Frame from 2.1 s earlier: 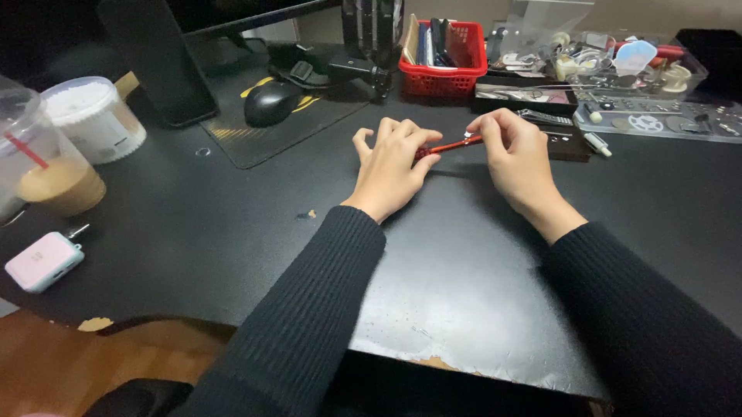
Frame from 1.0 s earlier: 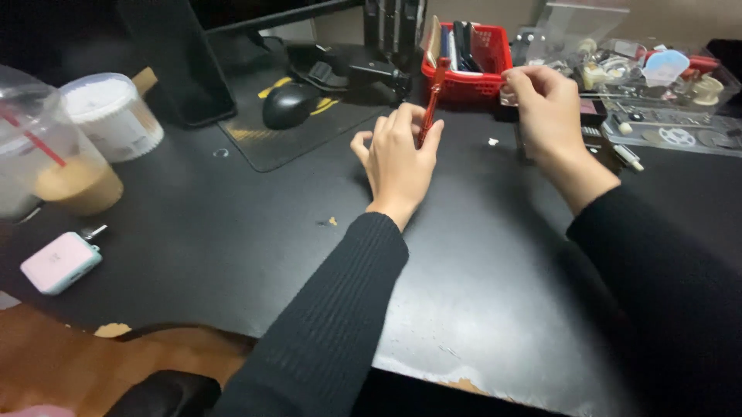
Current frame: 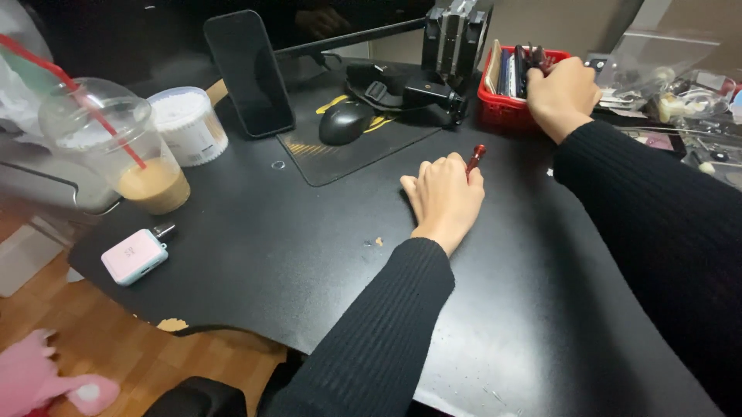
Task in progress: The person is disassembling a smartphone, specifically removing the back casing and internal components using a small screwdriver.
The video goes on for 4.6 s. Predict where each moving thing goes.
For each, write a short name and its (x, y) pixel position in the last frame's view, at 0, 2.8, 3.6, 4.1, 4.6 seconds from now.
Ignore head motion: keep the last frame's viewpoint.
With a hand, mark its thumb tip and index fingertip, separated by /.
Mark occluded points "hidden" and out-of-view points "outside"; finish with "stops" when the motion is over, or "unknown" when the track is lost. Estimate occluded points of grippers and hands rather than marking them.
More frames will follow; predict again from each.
red precision screwdriver: (473, 163) hidden (468, 201) stops
black smartphone: (536, 63) (491, 185) (557, 190) (529, 216) (540, 213)
left hand: (471, 170)/(463, 184) (463, 164)/(526, 165) (533, 191)/(555, 202) (549, 181)/(574, 207) (567, 208)/(578, 185)

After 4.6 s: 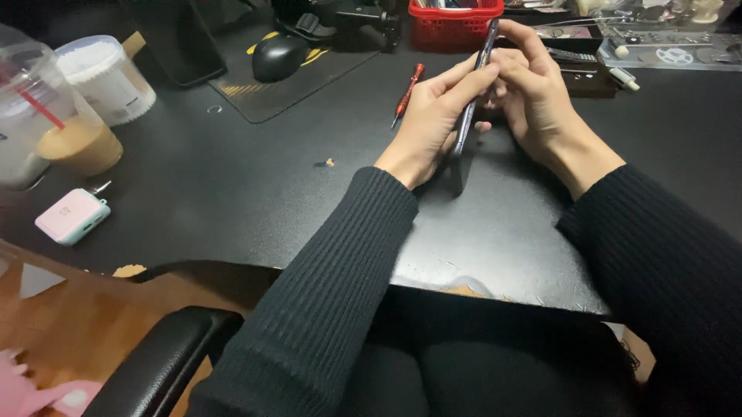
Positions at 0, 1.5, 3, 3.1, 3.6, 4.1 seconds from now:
black smartphone: (474, 93) (498, 41) (464, 113) (457, 118) (435, 39) (435, 58)
left hand: (493, 70)/(503, 55) (479, 57)/(464, 69) (464, 78)/(451, 102) (462, 77)/(450, 103) (399, 15)/(418, 46) (409, 40)/(416, 66)
right hand: (494, 57)/(492, 26) (491, 53)/(509, 32) (500, 76)/(486, 80) (492, 88)/(487, 87) (486, 67)/(482, 70) (473, 113)/(468, 120)

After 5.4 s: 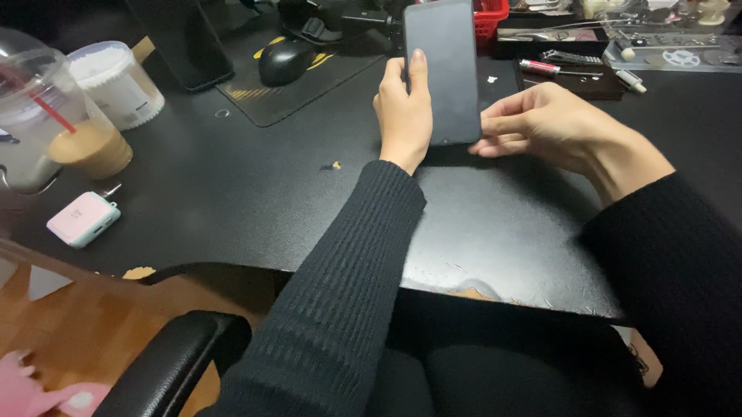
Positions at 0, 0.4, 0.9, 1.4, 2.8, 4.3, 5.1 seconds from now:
red precision screwdriver: hidden hidden hidden hidden (446, 90) (515, 37) (472, 68)
black smartphone: (444, 72) (449, 74) (451, 75) (447, 79) (400, 68) (391, 58) (381, 64)
left hand: (416, 52)/(421, 83) (418, 55)/(428, 93) (419, 59)/(428, 99) (416, 57)/(421, 92) (354, 57)/(361, 93) (353, 57)/(367, 88) (343, 60)/(358, 79)
right hand: (479, 127)/(482, 133) (484, 125)/(479, 127) (481, 127)/(476, 128) (476, 136)/(476, 145) (438, 116)/(454, 122) (488, 47)/(502, 43) (448, 83)/(459, 68)

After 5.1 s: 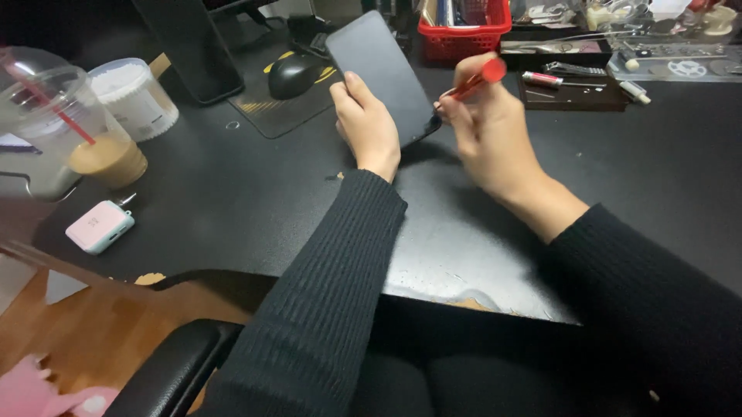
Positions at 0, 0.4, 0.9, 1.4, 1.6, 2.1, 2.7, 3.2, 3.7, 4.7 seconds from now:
red precision screwdriver: (471, 85) (447, 98) (532, 70) (475, 96) (481, 100) (539, 78) (572, 93) (569, 91) (485, 118) (466, 113)
black smartphone: (384, 80) (385, 82) (393, 94) (405, 89) (406, 89) (388, 90) (402, 98) (401, 95) (416, 77) (446, 93)
SIM card tray: hidden hidden (440, 119) (450, 119) (454, 119) (492, 98) (514, 112) (533, 123) hidden hidden
left hand: (347, 76)/(362, 94) (355, 77)/(363, 89) (360, 82)/(367, 95) (364, 78)/(380, 97) (366, 79)/(383, 97) (349, 86)/(364, 101) (365, 84)/(383, 102) (358, 85)/(381, 102) (379, 68)/(393, 69) (418, 62)/(414, 101)
right hand: (448, 99)/(457, 85) (438, 110)/(436, 99) (504, 78)/(516, 69) (451, 104)/(459, 121) (449, 115)/(459, 129) (506, 96)/(509, 103) (543, 113)/(573, 121) (550, 101)/(567, 125) (498, 127)/(489, 116) (481, 76)/(473, 63)

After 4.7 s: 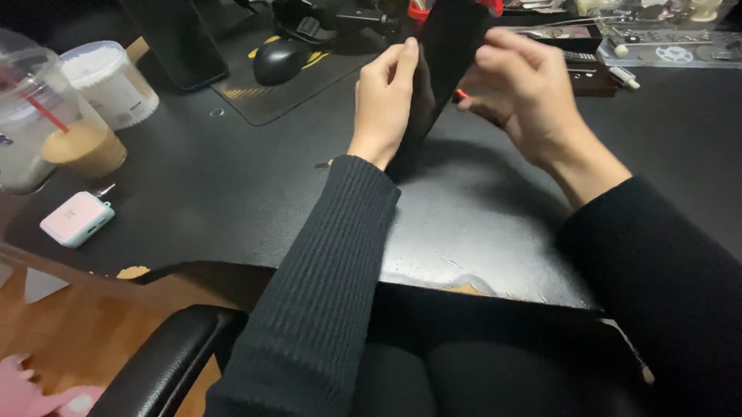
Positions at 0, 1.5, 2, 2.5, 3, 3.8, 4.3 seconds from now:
black smartphone: (441, 75) (434, 102) (433, 110) (439, 109) (413, 44) (437, 67) (446, 81)
left hand: (412, 43)/(408, 83) (431, 66)/(440, 73) (431, 71)/(439, 78) (432, 67)/(418, 34) (409, 25)/(414, 16) (431, 36)/(449, 48) (404, 52)/(424, 56)
right hand: (477, 56)/(468, 44) (491, 88)/(471, 85) (486, 101)/(485, 94) (467, 83)/(480, 93) (469, 72)/(457, 78) (445, 110)/(429, 100) (467, 109)/(436, 88)

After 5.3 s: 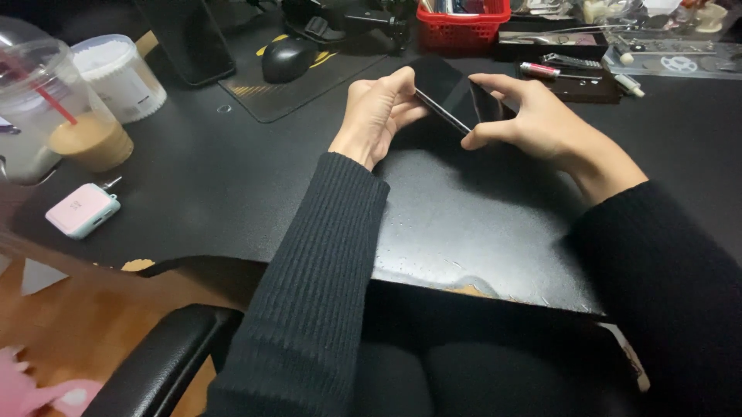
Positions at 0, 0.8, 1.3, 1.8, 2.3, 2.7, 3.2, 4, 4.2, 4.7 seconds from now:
left hand: (415, 84)/(411, 90) (410, 95)/(412, 89) (411, 96)/(415, 89) (424, 95)/(424, 86) (415, 100)/(417, 90) (418, 99)/(420, 90) (413, 77)/(418, 75) (402, 83)/(402, 80) (403, 85)/(402, 86) (416, 71)/(418, 74)
right hand: (466, 144)/(459, 87) (458, 152)/(461, 81) (458, 156)/(461, 84) (462, 150)/(467, 84) (452, 158)/(460, 86) (460, 152)/(462, 86) (481, 140)/(462, 84) (487, 143)/(459, 89) (488, 147)/(461, 89) (483, 137)/(466, 85)

